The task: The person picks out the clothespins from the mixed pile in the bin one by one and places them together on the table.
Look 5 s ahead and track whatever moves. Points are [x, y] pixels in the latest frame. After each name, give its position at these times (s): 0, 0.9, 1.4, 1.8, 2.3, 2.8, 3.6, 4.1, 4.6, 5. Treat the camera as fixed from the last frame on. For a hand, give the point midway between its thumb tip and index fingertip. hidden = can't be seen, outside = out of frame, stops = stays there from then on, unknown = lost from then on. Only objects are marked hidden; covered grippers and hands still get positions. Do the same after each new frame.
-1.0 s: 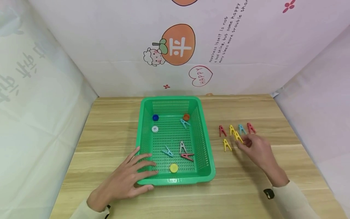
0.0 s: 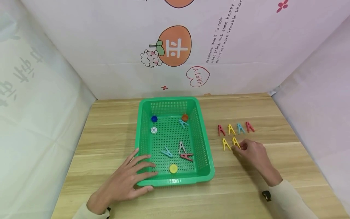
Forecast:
right hand: [240, 149] [240, 147] [243, 138] [239, 128] [222, 118] [206, 114] [189, 116] [186, 119] [187, 123] [187, 125]

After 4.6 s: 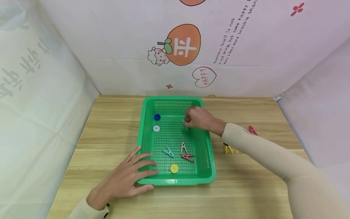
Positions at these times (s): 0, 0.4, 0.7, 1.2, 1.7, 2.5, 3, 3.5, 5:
light blue clothespin: [185, 123] [185, 122] [185, 123] [185, 123] [185, 123] [183, 124] [180, 125] [179, 125] [172, 128]
right hand: [191, 123] [191, 125] [191, 126] [191, 127] [191, 128] [190, 127] [187, 128] [186, 129] [178, 130]

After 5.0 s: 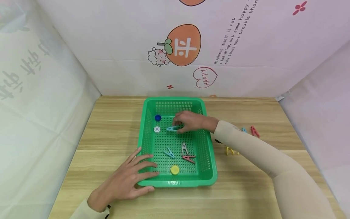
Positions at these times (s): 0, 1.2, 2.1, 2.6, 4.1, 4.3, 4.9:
light blue clothespin: [173, 129] [187, 128] [219, 130] [235, 135] [251, 144] stops
right hand: [179, 131] [195, 130] [226, 133] [242, 139] [255, 149] [255, 150] [254, 151]

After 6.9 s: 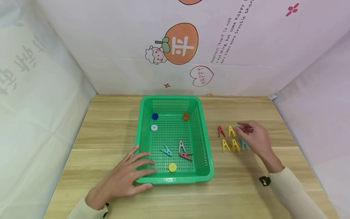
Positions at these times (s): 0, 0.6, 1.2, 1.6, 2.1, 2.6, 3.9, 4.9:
right hand: [239, 126] [219, 117] [196, 112] [178, 115] [164, 129] [161, 141] [163, 152] [166, 149]

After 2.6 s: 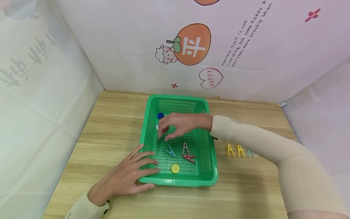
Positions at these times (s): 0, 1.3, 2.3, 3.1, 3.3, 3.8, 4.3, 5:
light blue clothespin: [171, 151] [171, 151] [170, 152] [166, 147] [165, 141] [168, 129] [181, 119] [202, 113]
right hand: [166, 141] [167, 153] [170, 150] [171, 143] [172, 138] [177, 128] [189, 122] [210, 117]

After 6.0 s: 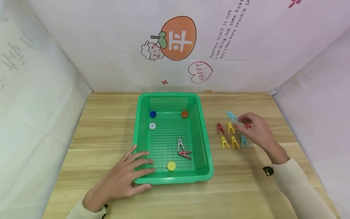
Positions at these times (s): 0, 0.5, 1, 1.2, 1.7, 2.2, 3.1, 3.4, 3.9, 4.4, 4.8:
light blue clothespin: [232, 117] [248, 126] [257, 134] [257, 136] [256, 138] [254, 139] [254, 139] [254, 139] hidden hidden hidden
right hand: [239, 122] [254, 132] [263, 141] [262, 143] [261, 145] [260, 146] [264, 144] [265, 139] [242, 132] [211, 131] [191, 138]

